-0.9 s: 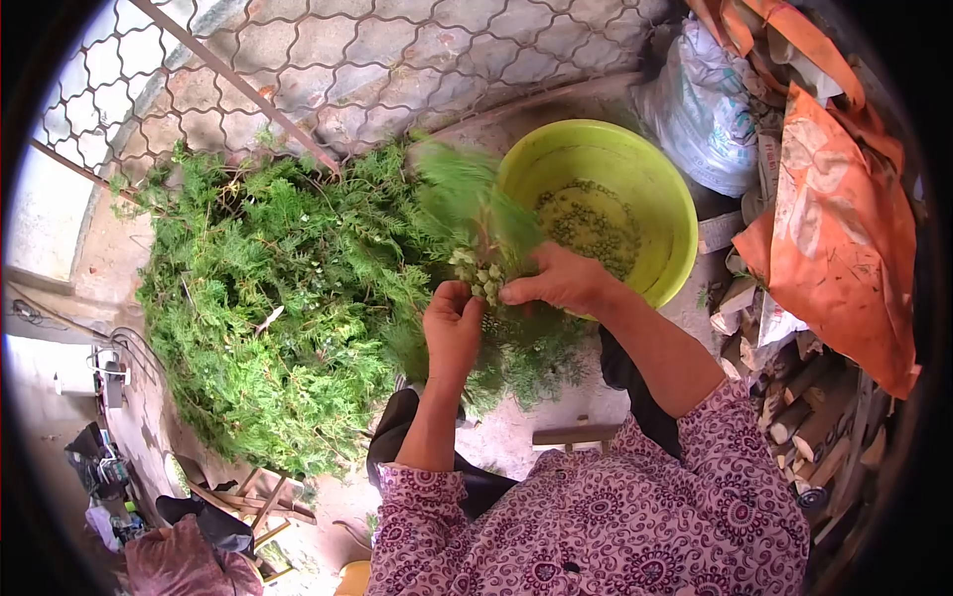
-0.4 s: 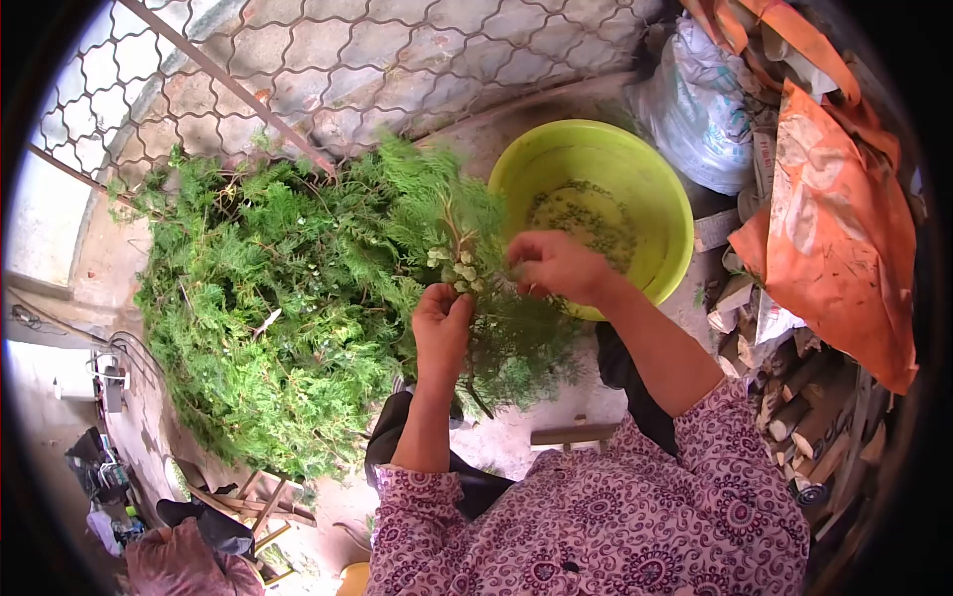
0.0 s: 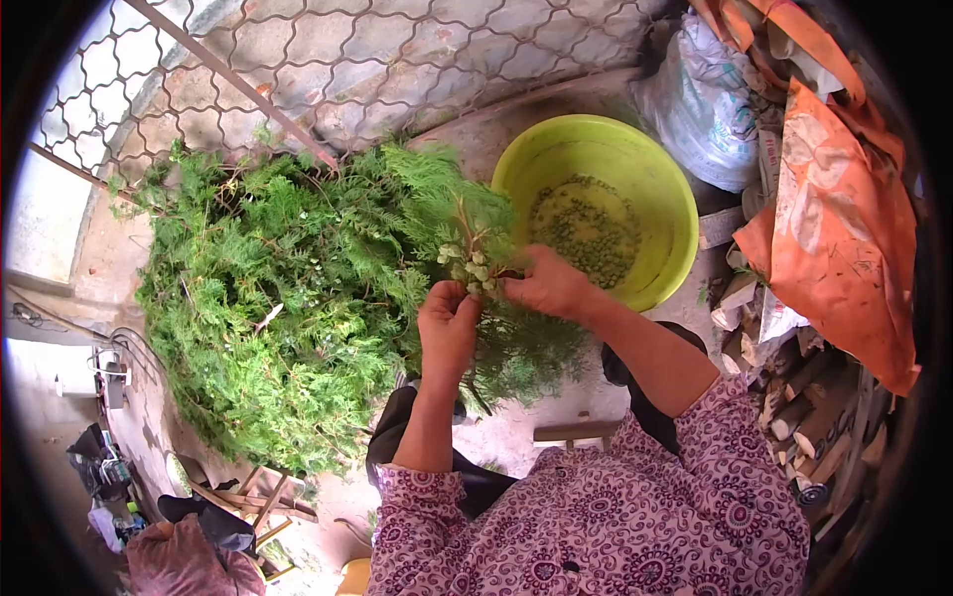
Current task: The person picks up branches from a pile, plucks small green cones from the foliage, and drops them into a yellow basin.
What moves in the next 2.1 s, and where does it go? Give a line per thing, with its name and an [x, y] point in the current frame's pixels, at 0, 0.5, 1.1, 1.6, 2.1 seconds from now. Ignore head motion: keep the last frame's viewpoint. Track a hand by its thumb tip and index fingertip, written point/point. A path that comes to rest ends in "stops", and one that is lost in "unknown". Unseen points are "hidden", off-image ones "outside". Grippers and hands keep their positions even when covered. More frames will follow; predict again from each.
green cypress sprig with cones: [468, 232] [430, 227] [468, 223] [447, 219] [474, 222]
left hand: [477, 296]/[474, 293] [444, 292]/[438, 292] [462, 295]/[456, 291] [443, 293]/[437, 290] [462, 298]/[456, 291]
right hand: [493, 295]/[488, 284] [506, 310]/[504, 319] [490, 292]/[500, 290] [497, 301]/[485, 299] [493, 274]/[495, 256]

